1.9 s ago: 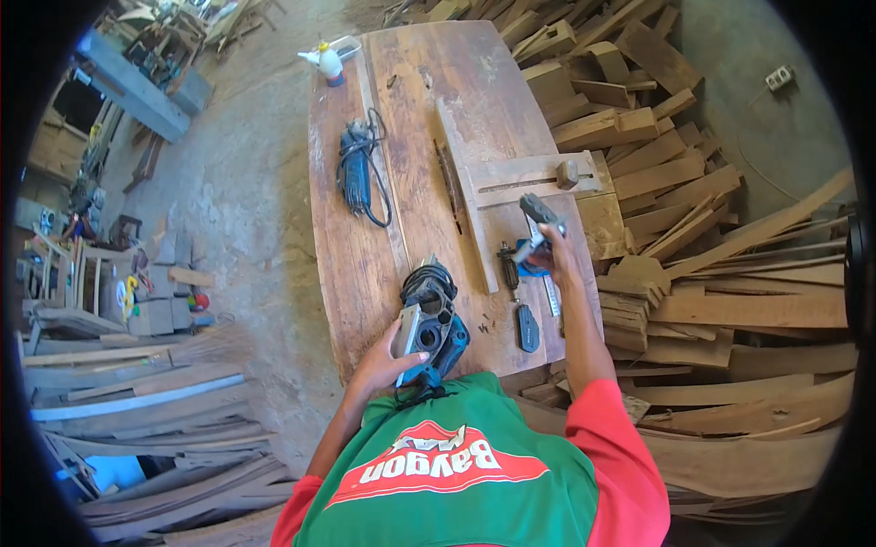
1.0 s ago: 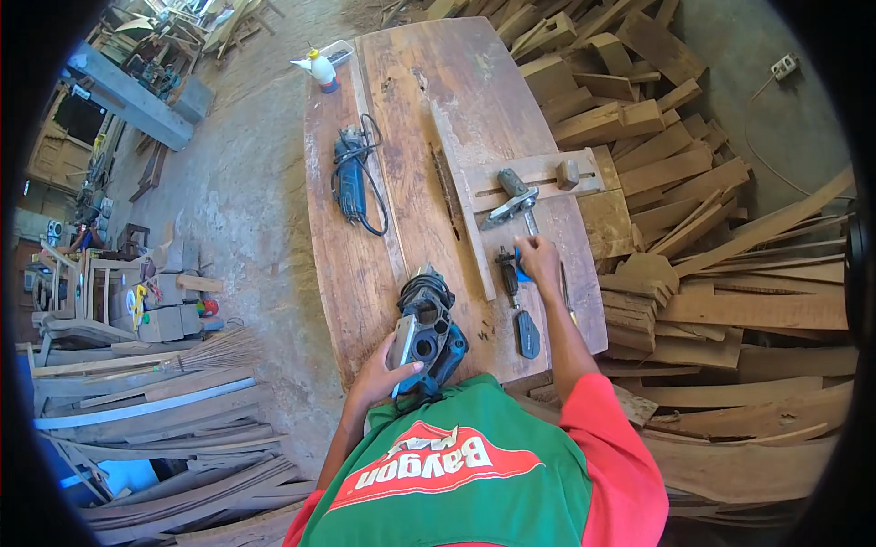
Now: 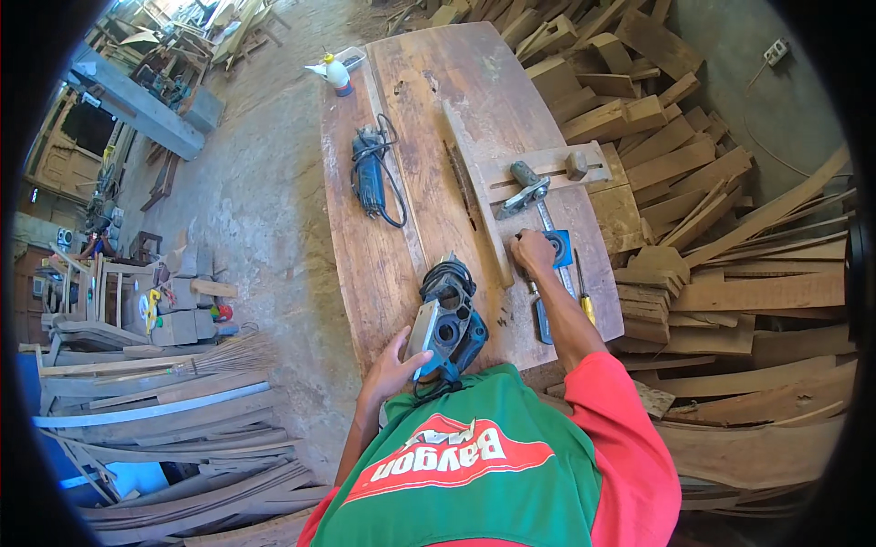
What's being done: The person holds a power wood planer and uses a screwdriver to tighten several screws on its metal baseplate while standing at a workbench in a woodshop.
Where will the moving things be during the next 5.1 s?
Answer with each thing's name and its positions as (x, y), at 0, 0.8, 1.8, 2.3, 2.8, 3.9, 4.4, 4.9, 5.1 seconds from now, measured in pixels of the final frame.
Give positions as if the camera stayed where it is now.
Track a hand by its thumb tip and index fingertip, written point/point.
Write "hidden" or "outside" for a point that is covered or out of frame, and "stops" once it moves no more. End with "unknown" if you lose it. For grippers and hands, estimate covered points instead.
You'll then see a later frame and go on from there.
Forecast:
metal motor rotor with shaft: (524, 269) (524, 269) (524, 269) (524, 269) (522, 270) (535, 278) (484, 316) (478, 324) (474, 322)
left hand: (429, 354)/(405, 332) (432, 351)/(408, 329) (438, 346)/(415, 319) (438, 345)/(418, 325) (441, 338)/(424, 313) (434, 332)/(422, 307) (433, 330)/(423, 312) (476, 340)/(469, 323) (472, 339)/(470, 326)
right hand: (514, 241)/(522, 242) (505, 243)/(511, 242) (454, 326)/(457, 321) (465, 315)/(468, 315) (507, 247)/(514, 241) (551, 264)/(545, 256) (517, 294)/(504, 290) (513, 299)/(497, 295) (507, 298)/(493, 293)

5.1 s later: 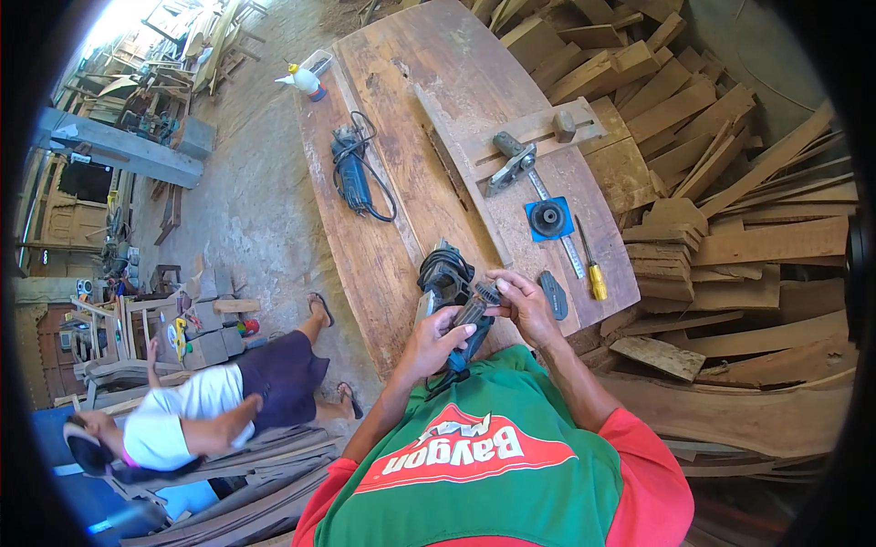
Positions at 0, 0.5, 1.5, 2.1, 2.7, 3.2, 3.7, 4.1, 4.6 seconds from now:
blue electric planer with coiled cord: (446, 299) (446, 299) (446, 299) (446, 299) (446, 299) (447, 318) (448, 315) (449, 315) (443, 300)
metal motor rotor with shaft: (472, 309) (470, 313) (495, 292) (521, 235) stops
left hand: (471, 327)/(470, 313) (467, 331)/(468, 314) (481, 293)/(495, 296) (399, 316)/(410, 310) (401, 307)/(406, 302) (416, 303)/(413, 296) (416, 326)/(404, 315) (440, 336)/(416, 308) (435, 319)/(411, 296)
right hand: (502, 281)/(488, 277) (499, 281)/(484, 281) (503, 259)/(501, 250) (503, 219)/(514, 206) (523, 222)/(530, 212) (544, 244)/(551, 243) (513, 233)/(527, 225) (547, 244)/(556, 239) (580, 268)/(585, 269)

